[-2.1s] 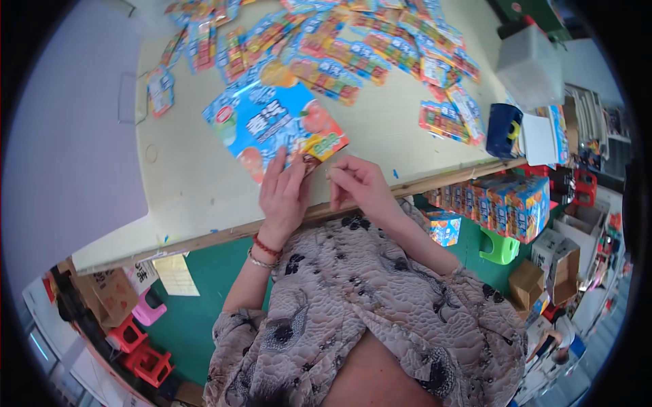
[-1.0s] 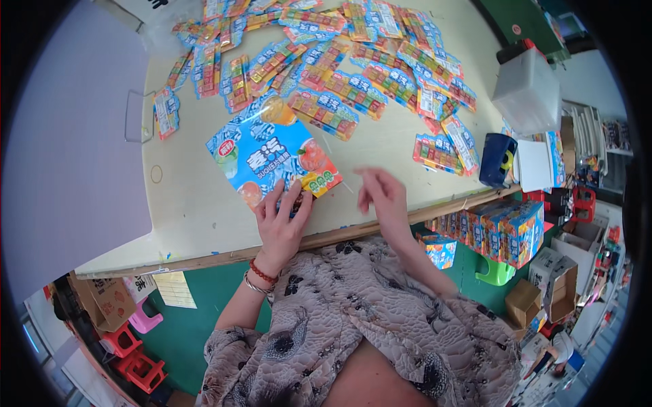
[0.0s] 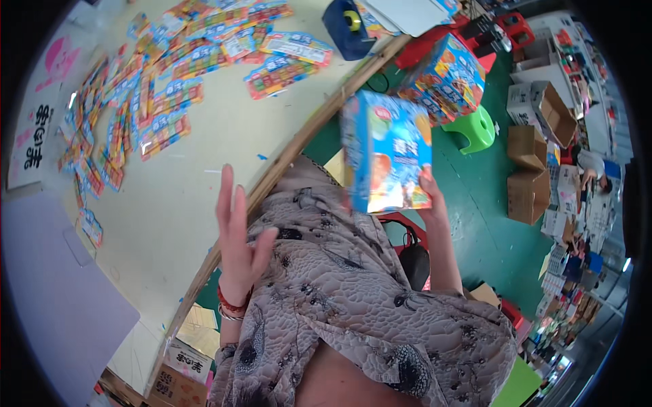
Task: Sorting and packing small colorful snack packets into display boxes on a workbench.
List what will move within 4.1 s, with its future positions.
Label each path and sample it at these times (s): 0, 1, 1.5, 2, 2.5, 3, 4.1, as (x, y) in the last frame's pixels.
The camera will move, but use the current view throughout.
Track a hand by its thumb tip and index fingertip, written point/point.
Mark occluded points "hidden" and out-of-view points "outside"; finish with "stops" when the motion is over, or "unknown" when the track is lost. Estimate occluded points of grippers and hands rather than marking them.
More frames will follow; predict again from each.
closed blue display box: (389, 153) (408, 158) stops
open display box with white interior: outside outside outside outside outside (394, 16) (139, 198)
left hand: (272, 227)/(238, 184) (285, 214)/(281, 185) (273, 206)/(273, 182) (236, 200)/(207, 181) (244, 200)/(215, 181) (342, 147)/(268, 84) (175, 215)/(152, 207)
right hand: (419, 178)/(413, 162) (401, 180)/(404, 180) (422, 68)/(418, 67) (436, 17)/outside (478, 2)/outside outside (163, 165)/(181, 158)

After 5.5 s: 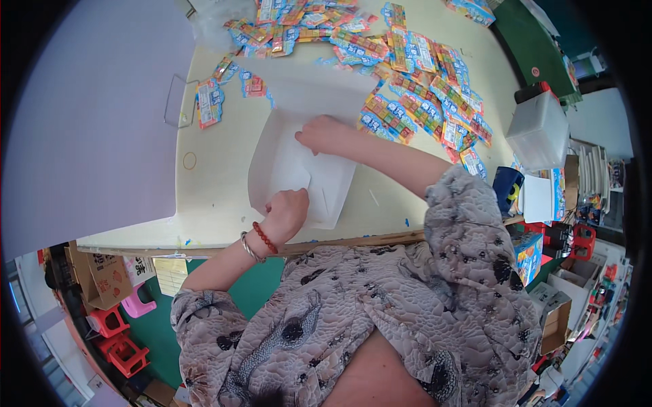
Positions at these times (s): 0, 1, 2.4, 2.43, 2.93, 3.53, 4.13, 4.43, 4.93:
open display box with white interior: (304, 166) (280, 166) (276, 176) (275, 177) (287, 162) (296, 143) (202, 172) stops
clear plastic tray: hidden (555, 123) (574, 119) (578, 108) (408, 92) (297, 149) (208, 180) stops
left hand: (300, 202)/(295, 202) (294, 198)/(293, 159) (290, 203)/(291, 163) (292, 204)/(291, 163) (285, 153)/(267, 124) (326, 199)/(315, 169) (245, 218)/(240, 195) (295, 147)/(282, 131) (296, 84)/(246, 73)
right hand: (314, 147)/(305, 139) (550, 145)/(556, 141) (588, 124)/(588, 119) (595, 121)/(595, 117) (498, 67)/(509, 59) (293, 118)/(287, 112) (338, 114)/(330, 101) (323, 83)/(314, 60) (339, 110)/(334, 93)

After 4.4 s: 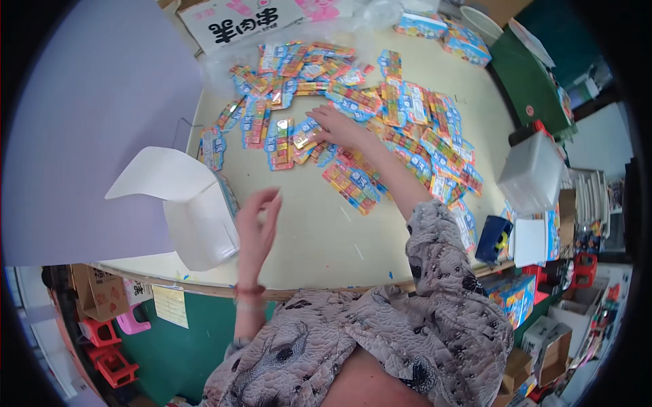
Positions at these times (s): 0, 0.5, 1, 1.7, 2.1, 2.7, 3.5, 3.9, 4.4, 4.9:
stack of colorful snack packets: (256, 122) (253, 112) (244, 127) (286, 139) (292, 177) (322, 236) (292, 229) (307, 221) (325, 237) (327, 227)
left hand: (283, 205)/(273, 188) (291, 136)/(246, 122) (268, 142)/(232, 138) (298, 160)/(266, 149) (294, 196)/(281, 185) (320, 253)/(313, 234) (303, 246)/(299, 234) (300, 239)/(289, 224) (321, 254)/(317, 231) (319, 248)/(313, 216)
right hand: (315, 137)/(308, 113) (331, 164)/(326, 146) (345, 173)/(337, 151) (356, 110)/(356, 84) (360, 136)/(361, 118) (321, 200)/(322, 189) (311, 230)/(315, 223) (318, 165)/(322, 142) (342, 181)/(335, 167) (379, 129)/(365, 110)

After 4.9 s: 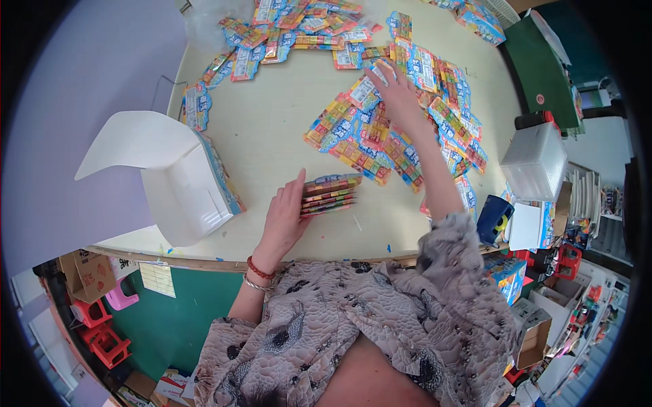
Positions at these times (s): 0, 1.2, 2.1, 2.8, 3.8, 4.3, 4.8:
stack of colorful snack packets: (329, 195) (324, 197) (326, 201) (328, 201) (329, 209) (339, 206) (337, 202)
left hand: (316, 216)/(311, 181) (312, 216)/(306, 182) (311, 213)/(304, 180) (316, 222)/(307, 187) (319, 233)/(307, 189) (322, 229)/(320, 187) (322, 225)/(299, 175)
right hand: (388, 94)/(375, 72) (370, 122)/(379, 106) (342, 173)/(340, 169) (314, 141)/(313, 111) (450, 124)/(467, 122) (380, 142)/(386, 114) (344, 178)/(342, 171)

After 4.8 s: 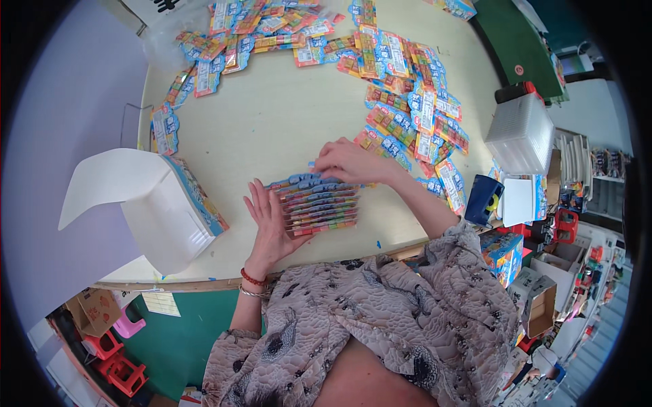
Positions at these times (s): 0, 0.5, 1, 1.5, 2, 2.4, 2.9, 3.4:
stack of colorful snack packets: (318, 206) (323, 212) (320, 217) (318, 221) stops
left hand: (307, 229)/(272, 186) (313, 237)/(301, 191) (319, 244)/(264, 187) (316, 248)/(270, 190) (312, 245)/(272, 194) (313, 248)/(267, 193) (314, 246)/(274, 194) (313, 248)/(284, 201)
right hand: (321, 180)/(319, 172) (417, 115)/(429, 100) (341, 185)/(333, 186) (374, 213)/(349, 174) (352, 221)/(337, 180) (347, 203)/(341, 180) (349, 201)/(344, 178) (348, 245)/(335, 194)

